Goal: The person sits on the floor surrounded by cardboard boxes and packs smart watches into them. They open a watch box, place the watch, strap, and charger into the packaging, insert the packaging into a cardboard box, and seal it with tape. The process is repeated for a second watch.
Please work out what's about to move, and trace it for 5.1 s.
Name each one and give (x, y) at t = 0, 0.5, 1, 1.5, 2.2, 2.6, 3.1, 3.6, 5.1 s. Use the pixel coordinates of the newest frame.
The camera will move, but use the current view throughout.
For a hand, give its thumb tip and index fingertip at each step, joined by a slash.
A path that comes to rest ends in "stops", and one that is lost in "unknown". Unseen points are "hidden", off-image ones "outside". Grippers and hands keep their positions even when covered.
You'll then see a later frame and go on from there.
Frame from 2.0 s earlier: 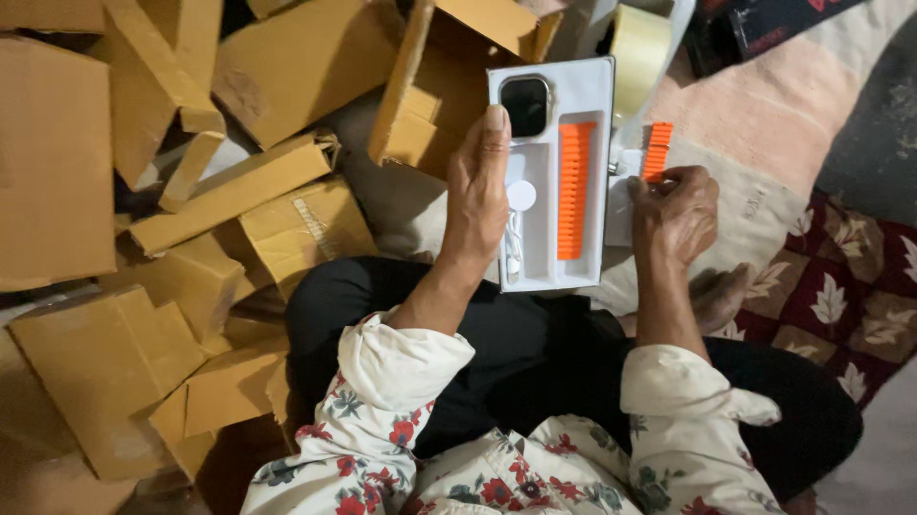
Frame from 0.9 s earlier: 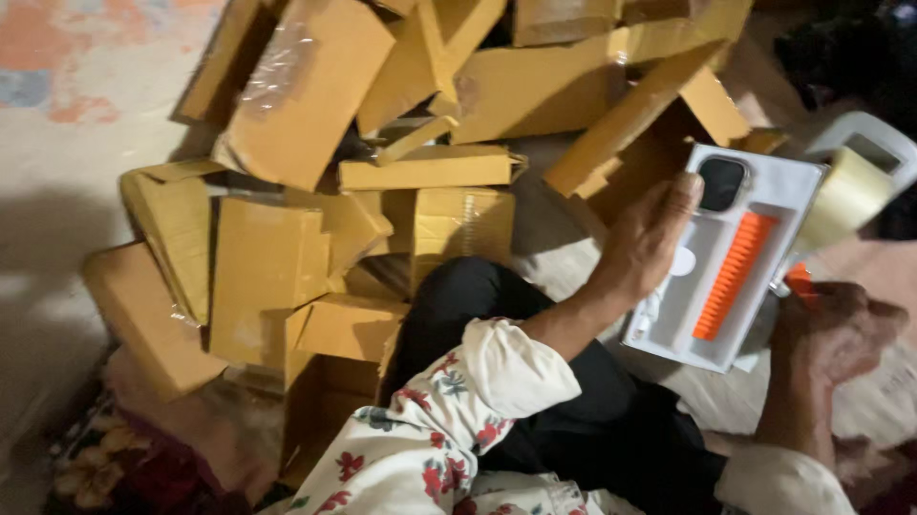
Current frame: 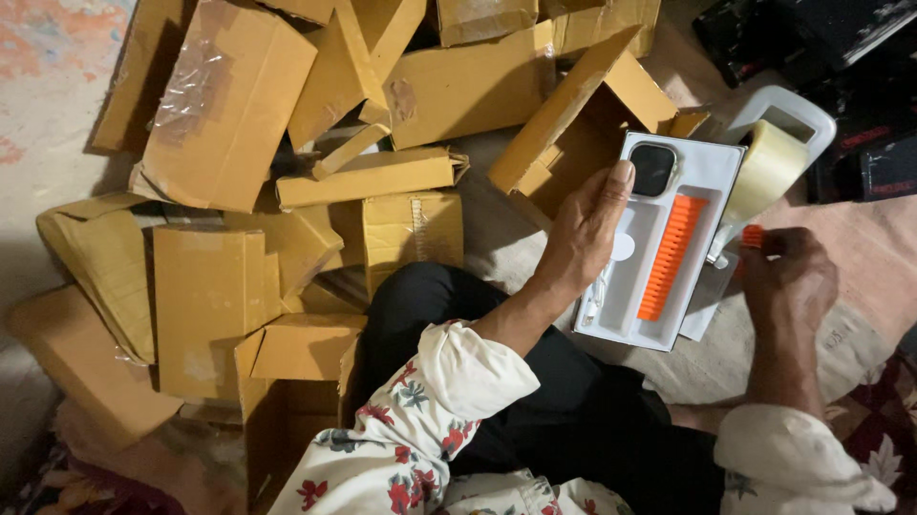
white smartwatch box tray: (659, 240) (640, 236) (636, 240) (643, 248) (643, 266) (622, 211) (616, 202) (619, 206) (616, 210)
short orange watch strap: (752, 236) (677, 238) (652, 258) (657, 259) (667, 288) (634, 245) (628, 232) (630, 243) (634, 205)
white QR code leaflet: (708, 300) (708, 300) (708, 300) (708, 300) (708, 300) (708, 300) (683, 307) (671, 269) (648, 237)
left hand: (622, 169)/(644, 190) (605, 167)/(624, 192) (602, 170)/(628, 191) (605, 186)/(623, 187) (599, 186)/(621, 181) (578, 168)/(610, 173) (571, 156)/(599, 174) (566, 159)/(600, 173) (559, 159)/(597, 167)
right hand: (745, 243)/(766, 241) (698, 255)/(709, 243) (668, 255)/(678, 248) (668, 278)/(684, 269) (659, 246)/(673, 236) (722, 279)/(740, 278) (685, 286)/(728, 282) (685, 272)/(698, 261) (666, 265)/(676, 267)

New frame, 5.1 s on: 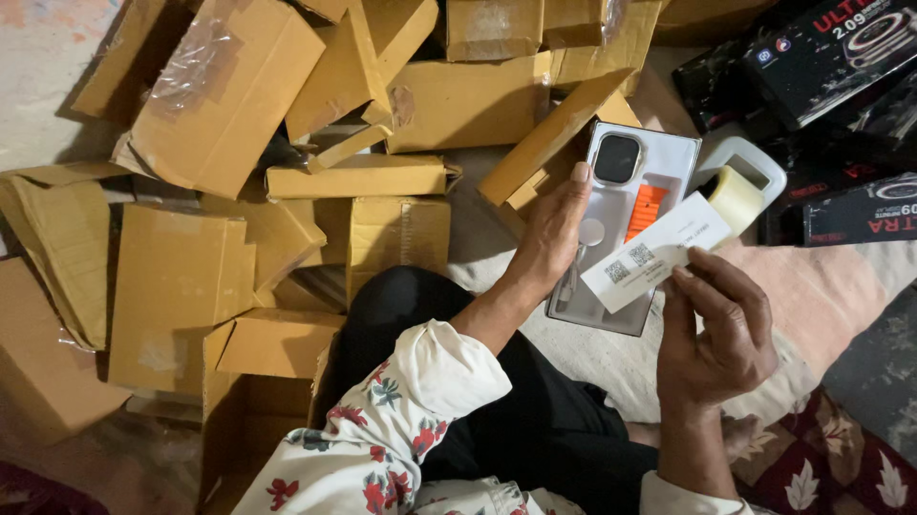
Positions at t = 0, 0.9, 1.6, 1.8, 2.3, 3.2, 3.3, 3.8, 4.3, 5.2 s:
white smartwatch box tray: (625, 226) (625, 216) (632, 227) (629, 230) (632, 236) (663, 246) (665, 246) (650, 241) (492, 288) (450, 307)
short orange watch strap: (642, 223) (640, 231) (650, 236) (646, 240) (648, 258) (688, 261) (688, 262) (672, 257) (494, 330) (455, 333)
white QR code leaflet: (655, 253) (606, 265) (611, 261) (605, 275) (614, 275) (651, 274) (652, 274) (634, 272) (458, 315) (430, 303)
left hand: (581, 170)/(607, 184) (573, 169)/(603, 163) (584, 177)/(617, 200) (632, 212)/(627, 198) (641, 219)/(629, 197) (615, 197)/(635, 209) (621, 199)/(629, 215) (608, 234)/(586, 233) (430, 269)/(430, 270) (427, 332)/(393, 319)
right hand: (671, 281)/(684, 282) (614, 276)/(648, 261) (617, 264)/(646, 273) (613, 270)/(642, 277) (671, 268)/(670, 250) (722, 275)/(696, 268) (720, 274)/(710, 263) (710, 274)/(708, 248) (531, 333)/(533, 272) (467, 359)/(476, 313)

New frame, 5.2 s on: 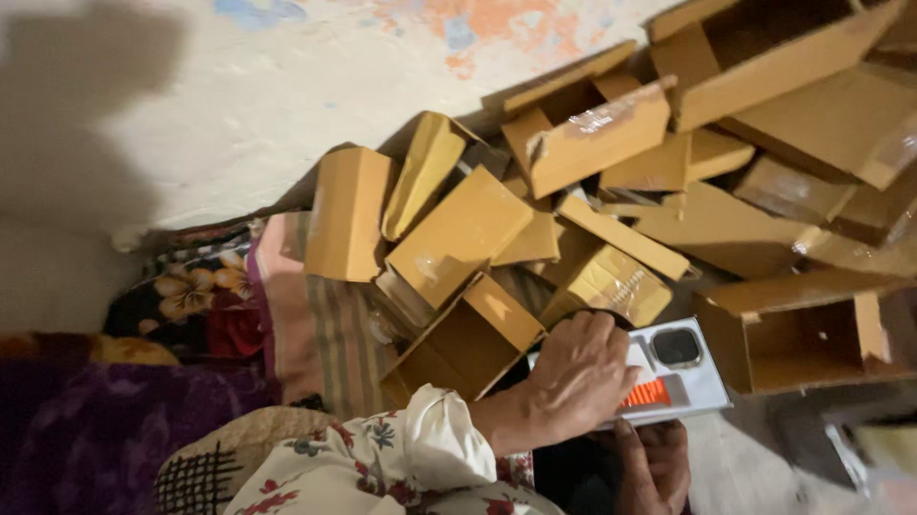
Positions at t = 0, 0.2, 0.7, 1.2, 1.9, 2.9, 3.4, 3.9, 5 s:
white smartwatch box tray: (648, 372) (654, 371) (644, 363) (632, 358) (639, 353) (589, 335) (591, 338) (598, 350) (563, 385)
short orange watch strap: (639, 395) (651, 391) (630, 386) (614, 383) (632, 379) (571, 359) (572, 370) (577, 380) (559, 419)
white QR code leaflet: (638, 358) (644, 359) (630, 355) (618, 354) (631, 348) (584, 321) (562, 337) (567, 350) (536, 397)
black printed watch box lid: hidden hidden hidden hidden hidden (613, 388) (635, 374) (658, 355) (683, 377)
left hand: (632, 376)/(606, 348) (651, 390)/(619, 348) (632, 402)/(610, 341) (621, 413)/(607, 329) (636, 401)/(598, 329) (570, 317)/(560, 317) (564, 304)/(553, 297) (568, 322)/(570, 303) (560, 345)/(569, 310)
right hand: (624, 424)/(650, 393) (625, 423)/(653, 394) (613, 422)/(642, 395) (612, 419)/(636, 389) (621, 407)/(636, 385) (602, 403)/(603, 391) (611, 401)/(613, 389) (639, 375)/(695, 338) (629, 365)/(623, 339)

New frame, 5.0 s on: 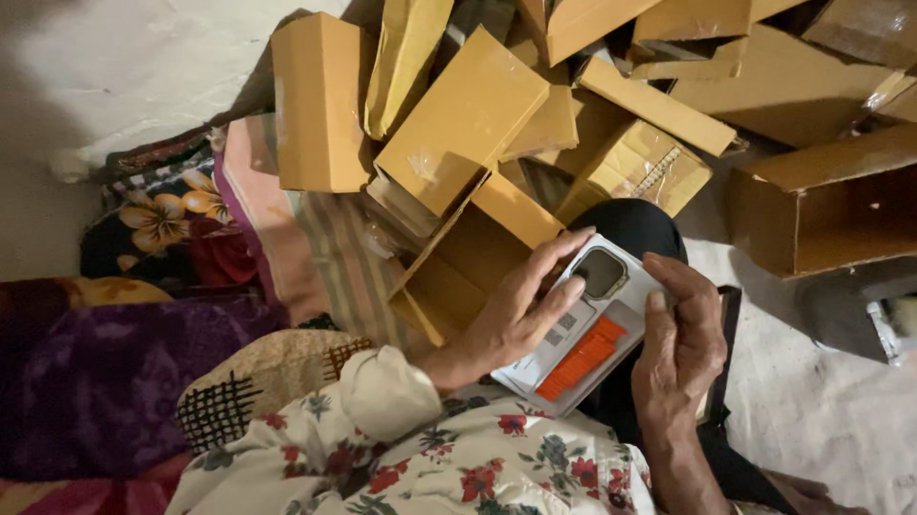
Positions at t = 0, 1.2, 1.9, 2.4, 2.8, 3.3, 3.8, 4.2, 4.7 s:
white smartwatch box tray: (580, 326) (596, 328) (607, 322) (625, 288) (612, 283) (604, 295) (603, 294) (614, 289) (627, 299)
short orange watch strap: (576, 365) (585, 358) (616, 361) (647, 309) (626, 297) (619, 306) hidden hidden hidden
white QR code leaflet: (549, 340) (563, 345) (576, 351) (575, 346) (574, 342) (573, 336) (572, 321) (572, 309) (586, 320)
left hand: (577, 282)/(588, 237) (586, 272)/(584, 254) (572, 268)/(632, 298) (571, 250)/(641, 273) (580, 254)/(653, 277) (573, 238)/(646, 245) (580, 222)/(655, 259) (595, 228)/(666, 253) (615, 232)/(678, 265)
right hand: (660, 298)/(654, 268) (661, 317)/(664, 305) (663, 253)/(698, 223) (587, 279)/(702, 210) (588, 267)/(670, 208) (579, 281)/(664, 235) (670, 318)/(675, 301) (680, 324)/(679, 320) (700, 348)/(711, 340)

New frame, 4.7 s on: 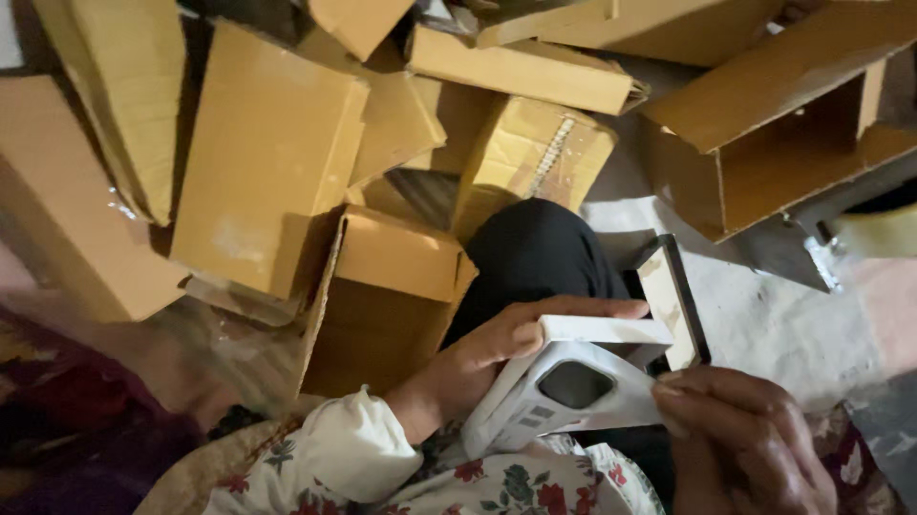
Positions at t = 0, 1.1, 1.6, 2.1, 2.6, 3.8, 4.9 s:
white smartwatch box tray: (570, 381) (604, 391) (591, 392) (706, 371) (695, 327) (618, 244) (629, 360)
short orange watch strap: hidden (605, 433) (601, 432) (689, 428) (697, 389) (646, 290) (624, 409)
white QR code leaflet: (524, 426) (555, 423) (550, 423) (651, 392) (658, 351) (594, 278) (577, 386)
left hand: (536, 325)/(625, 318) (552, 344)/(613, 334) (525, 334)/(571, 321) (621, 395)/(613, 383) (637, 377)/(631, 312) (586, 384)/(582, 303) (608, 389)/(589, 331)
right hand: (667, 410)/(680, 410) (702, 395)/(747, 350) (691, 389)/(719, 368) (848, 340)/(856, 321) (731, 358)/(735, 311) (649, 358)/(651, 301) (641, 385)/(634, 356)

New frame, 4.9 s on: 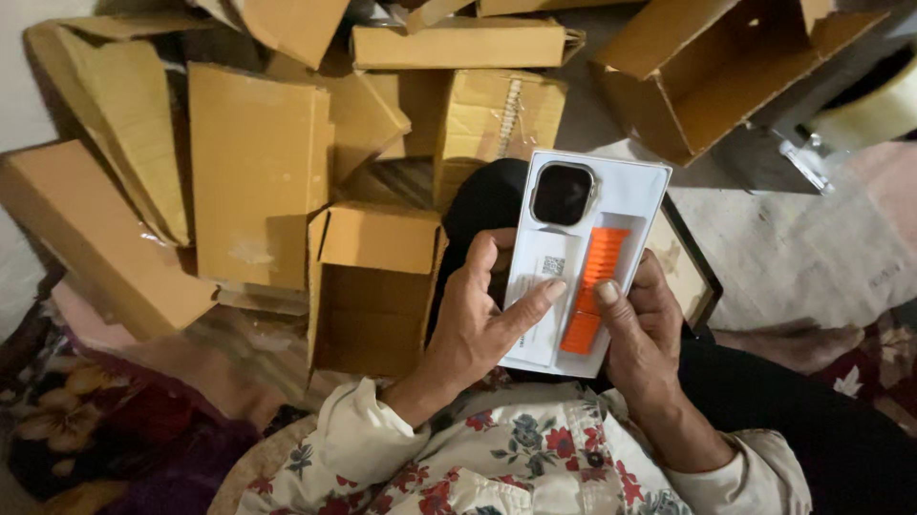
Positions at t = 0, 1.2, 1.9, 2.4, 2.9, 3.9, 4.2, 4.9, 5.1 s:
white smartwatch box tray: (582, 263) (579, 226) (589, 234) (593, 234) (583, 225) (550, 239) (559, 231) hidden hidden
short orange watch strap: (587, 308) (611, 232) (627, 316) (623, 243) (621, 280) hidden hidden hidden hidden
white QR code leaflet: (542, 298) (584, 270) (602, 267) (586, 272) (568, 266) (552, 272) (560, 265) hidden hidden
black printed watch box lid: (685, 269) (685, 269) (685, 269) (685, 269) (657, 244) (628, 236) (640, 230) (612, 226) (664, 222)
left hand: (555, 287)/(538, 246) (508, 200)/(594, 201) (512, 193)/(611, 197) (514, 196)/(621, 205) (506, 185)/(623, 193) (509, 185)/(601, 193) (511, 185)/(601, 195) (534, 177)/(627, 185) (615, 181)/(696, 197)
right hand: (604, 285)/(596, 262) (598, 265)/(611, 262) (633, 266)/(646, 254) (610, 265)/(632, 278) (668, 284)/(693, 249) (712, 240)/(678, 214) (701, 236)/(665, 213) (635, 247)/(677, 194) (686, 234)/(738, 181)

